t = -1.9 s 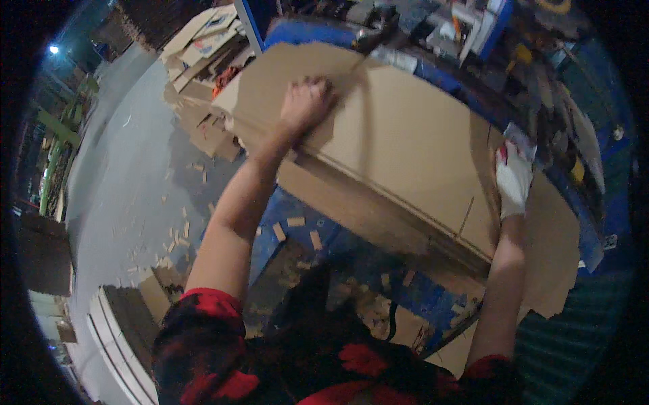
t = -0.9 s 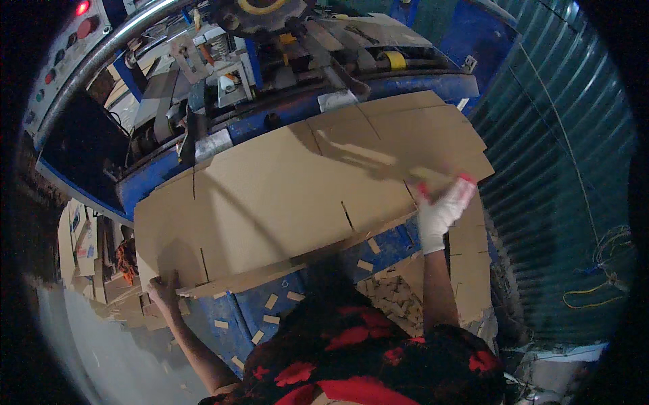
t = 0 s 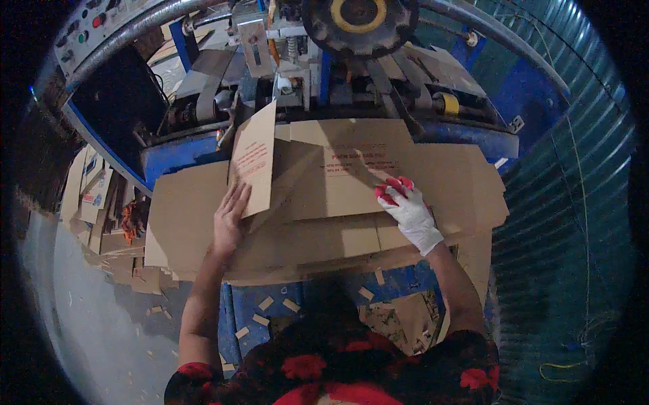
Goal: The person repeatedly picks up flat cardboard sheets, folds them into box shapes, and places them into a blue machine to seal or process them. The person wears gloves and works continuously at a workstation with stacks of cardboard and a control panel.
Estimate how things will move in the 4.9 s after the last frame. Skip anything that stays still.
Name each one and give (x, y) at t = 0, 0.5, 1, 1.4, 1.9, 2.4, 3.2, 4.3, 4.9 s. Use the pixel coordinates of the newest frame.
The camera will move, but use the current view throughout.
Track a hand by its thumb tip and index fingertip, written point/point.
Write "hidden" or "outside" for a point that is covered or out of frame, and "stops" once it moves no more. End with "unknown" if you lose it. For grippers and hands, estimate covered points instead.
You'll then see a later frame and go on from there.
brown cardboard box blank: (319, 172) (318, 107) hidden hidden hidden hidden hidden hidden hidden
brown cardboard box blank: (324, 235) (324, 235) (315, 216) (315, 221) (310, 199) (322, 128) hidden hidden hidden
brown cardboard box blank: hidden hidden hidden hidden (305, 258) (305, 258) (319, 226) (308, 211) (321, 155)
left hand: (249, 215)/(247, 184) (255, 136)/(251, 126) (188, 259)/(169, 250) (188, 257)/(168, 253) (243, 238)/(242, 215) (255, 150)/(255, 125) (180, 268)/(164, 263) (190, 262)/(185, 251) (252, 193)/(259, 167)
right hand: (397, 211)/(380, 199) (382, 130)/(377, 112) (438, 239)/(452, 220) (477, 252)/(491, 246) (392, 239)/(376, 226) (380, 151)/(369, 135) (484, 252)/(508, 258) (410, 246)/(388, 234) (394, 195)/(370, 181)

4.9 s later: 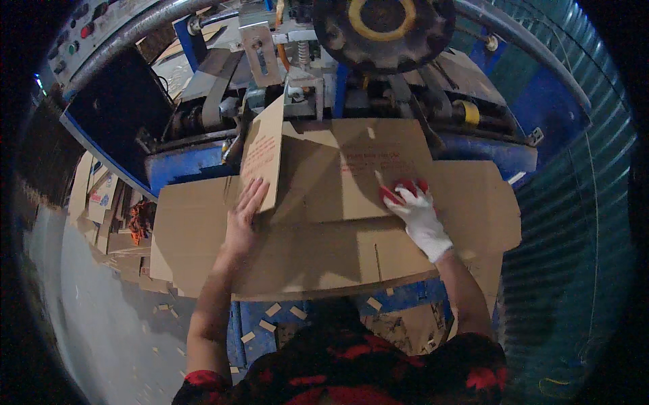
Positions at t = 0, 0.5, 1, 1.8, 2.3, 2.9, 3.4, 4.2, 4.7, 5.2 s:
brown cardboard box blank: (335, 174) (326, 126) (330, 119) hidden hidden hidden hidden hidden hidden hidden
brown cardboard box blank: (330, 251) (330, 251) (330, 251) (322, 256) (319, 265) (328, 156) (317, 98) hidden hidden hidden
brown cardboard box blank: hidden hidden hidden hidden hidden (329, 228) (329, 228) (326, 250) (328, 229) (331, 150)
left hand: (259, 210)/(267, 184) (272, 153)/(265, 123) (277, 137)/(271, 112) (199, 283)/(178, 273) (218, 303)/(193, 272) (271, 181)/(277, 160) (278, 152)/(273, 131) (190, 284)/(168, 283) (254, 271)/(252, 243) (265, 175)/(268, 151)
right hand: (409, 214)/(385, 199) (411, 143)/(412, 126) (387, 141)/(396, 122) (488, 264)/(494, 260) (408, 293)/(393, 282) (397, 186)/(375, 172) (402, 129)/(401, 118) (489, 273)/(493, 268) (404, 269)/(388, 256) (402, 179)/(382, 165)

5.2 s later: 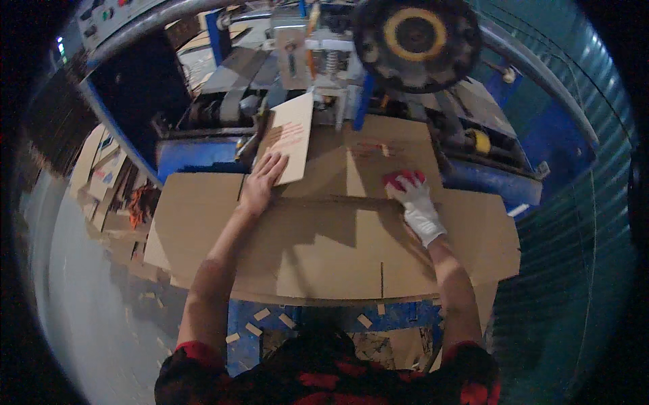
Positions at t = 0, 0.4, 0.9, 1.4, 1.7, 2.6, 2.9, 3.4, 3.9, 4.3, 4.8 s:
brown cardboard box blank: (345, 162) (335, 101) hidden hidden hidden hidden hidden hidden hidden hidden hidden
brown cardboard box blank: (335, 241) (335, 241) (325, 253) (333, 254) (331, 252) (333, 210) (339, 213) (348, 214) (337, 173) (337, 169) (328, 135)
left hand: (276, 178)/(282, 154) (277, 163)/(280, 141) (192, 271)/(173, 260) (184, 265)/(165, 256) (212, 280)/(194, 258) (317, 262)/(322, 236) (269, 247)/(276, 251) (245, 240)/(247, 215) (273, 204)/(282, 175) (271, 179)/(285, 156) (279, 147)/(283, 127)
right hand: (410, 199)/(391, 183) (412, 158)/(411, 134) (460, 296)/(480, 283) (465, 313)/(477, 299) (395, 325)/(389, 304) (399, 261)/(391, 246) (405, 260)/(393, 245) (408, 254)/(398, 237) (403, 216)/(390, 198) (402, 199)/(388, 181) (409, 154)/(400, 139)

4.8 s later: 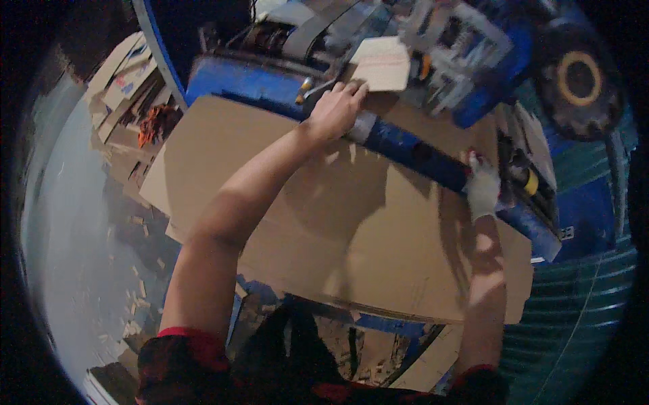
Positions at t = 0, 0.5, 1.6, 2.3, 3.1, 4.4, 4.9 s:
brown cardboard box blank: (421, 116) (381, 42) hidden hidden hidden hidden hidden
brown cardboard box blank: (350, 218) (350, 218) (358, 221) (405, 166) (391, 28) hidden hidden
brown cardboard box blank: hidden hidden hidden (353, 228) (353, 228) (378, 224) (405, 154)
left hand: (349, 105)/(362, 85) (225, 169)/(226, 144) (188, 216)/(169, 197) (326, 170)/(343, 139) (245, 163)/(243, 136) (277, 240)/(291, 208) (332, 145)/(355, 124)
right hand: (474, 168)/(471, 149) (487, 228)/(503, 207) (460, 334)/(474, 325) (454, 239)/(445, 217) (487, 237)/(508, 219) (428, 302)/(421, 282) (459, 214)/(448, 190)

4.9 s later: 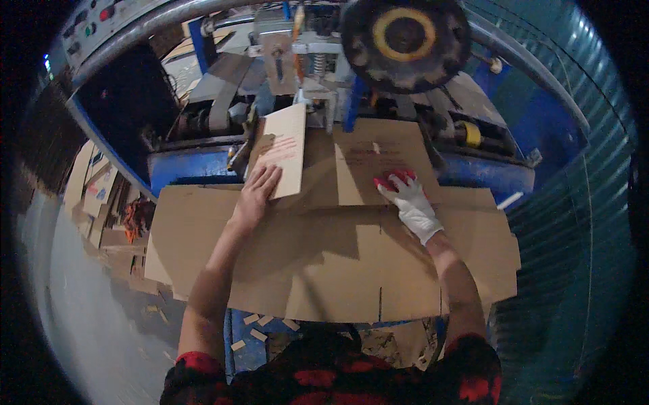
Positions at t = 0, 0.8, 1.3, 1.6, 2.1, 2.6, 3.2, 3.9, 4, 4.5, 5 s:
brown cardboard box blank: (335, 253) (322, 255) (334, 266) (331, 263) (317, 263) (341, 183) hidden hidden hidden hidden hidden
brown cardboard box blank: hidden hidden hidden hidden hidden (336, 265) (336, 265) (334, 260) (328, 259) (337, 233) (337, 165)
left hand: (267, 190)/(277, 167) (188, 283)/(177, 275) (178, 279)/(159, 266) (206, 292)/(187, 270) (217, 274)/(221, 245) (258, 215)/(260, 188) (218, 217)/(219, 200) (187, 288)/(156, 266) (183, 287)/(148, 265) (254, 280)/(253, 252) (257, 181)/(268, 163)
right hand: (401, 198)/(380, 183) (451, 286)/(467, 265) (488, 310)/(504, 309) (425, 326)/(449, 303) (388, 329)/(383, 301) (400, 226)/(386, 210) (435, 204)/(447, 181) (483, 316)/(504, 303) (422, 327)/(438, 302) (406, 292)/(392, 274) (391, 198)/(376, 182)

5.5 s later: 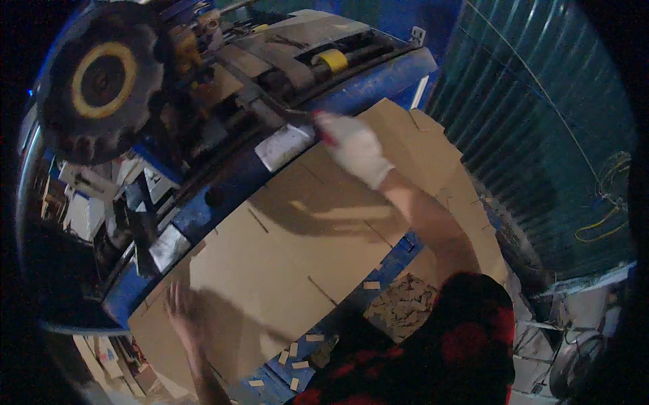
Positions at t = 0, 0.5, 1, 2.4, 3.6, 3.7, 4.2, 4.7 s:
brown cardboard box blank: (279, 258) (282, 251) (286, 260) (261, 234) hidden hidden hidden hidden
brown cardboard box blank: hidden hidden hidden (273, 321) (228, 301) (238, 303) (264, 297) (240, 321)
left hand: (189, 305)/(179, 290) (183, 349)/(165, 346) (188, 369)/(178, 372) (213, 331)/(196, 313) (190, 372)/(176, 376) (200, 376)/(186, 380) (181, 374)/(174, 383) (183, 383)/(168, 394)
right hand: (326, 141)/(320, 118) (436, 119)/(441, 120) (476, 179)/(479, 173) (330, 250)/(305, 249) (385, 189)/(382, 162) (398, 206)/(398, 177) (449, 223)/(453, 207) (369, 304)/(355, 280)

